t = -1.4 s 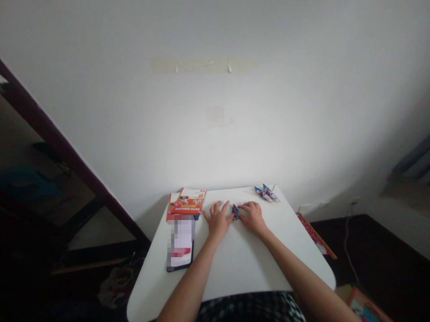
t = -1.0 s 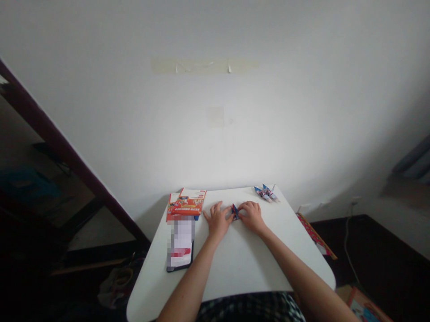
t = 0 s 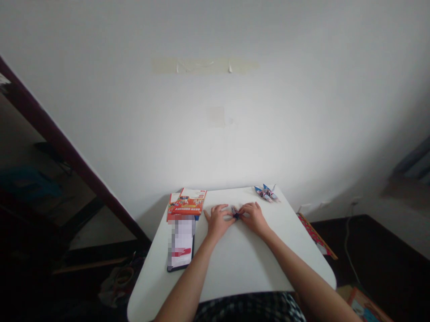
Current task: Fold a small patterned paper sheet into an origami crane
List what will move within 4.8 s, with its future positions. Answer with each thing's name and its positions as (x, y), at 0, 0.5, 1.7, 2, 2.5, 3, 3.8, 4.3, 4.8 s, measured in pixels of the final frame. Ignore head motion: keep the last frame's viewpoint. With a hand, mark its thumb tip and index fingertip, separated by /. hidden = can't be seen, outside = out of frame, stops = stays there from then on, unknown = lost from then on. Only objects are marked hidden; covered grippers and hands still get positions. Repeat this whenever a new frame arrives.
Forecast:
left hand: (234, 219)/(233, 217) (233, 221)/(233, 219) (233, 221)/(235, 220) (233, 220)/(234, 219) (235, 220)/(235, 219) (234, 217)/(233, 213) (233, 215)/(231, 204) (229, 212)/(227, 203) (230, 214)/(230, 210)
right hand: (241, 215)/(239, 216) (242, 216)/(238, 217) (241, 217)/(235, 216) (241, 219)/(238, 218) (239, 218)/(240, 217) (240, 215)/(239, 211) (240, 216)/(240, 213) (246, 209)/(244, 208) (241, 213)/(238, 213)

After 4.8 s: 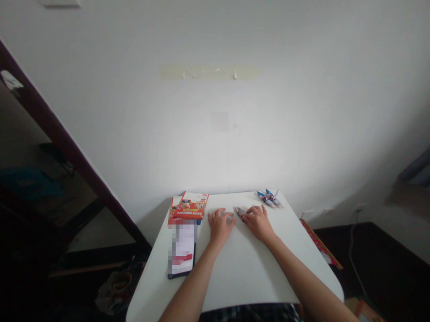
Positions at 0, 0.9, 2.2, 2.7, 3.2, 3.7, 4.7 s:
left hand: (233, 219)/(233, 215) (235, 220)/(234, 217) (235, 220)/(235, 211) (236, 222)/(237, 217) (235, 220)/(236, 219) (235, 223)/(237, 221) (237, 225)/(238, 222)

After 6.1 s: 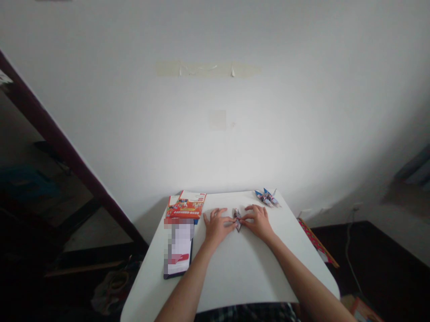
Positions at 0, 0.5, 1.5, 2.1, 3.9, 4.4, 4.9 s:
left hand: (236, 226)/(235, 222) (237, 228)/(237, 225) (238, 230)/(238, 227) (238, 231)/(239, 228) (236, 219)/(236, 215) stops
right hand: (241, 221)/(241, 221) (243, 215)/(242, 212) (243, 216)/(242, 215) (244, 215)/(242, 211) (238, 215)/(238, 215) (239, 214)/(240, 216) (238, 217)/(238, 218)

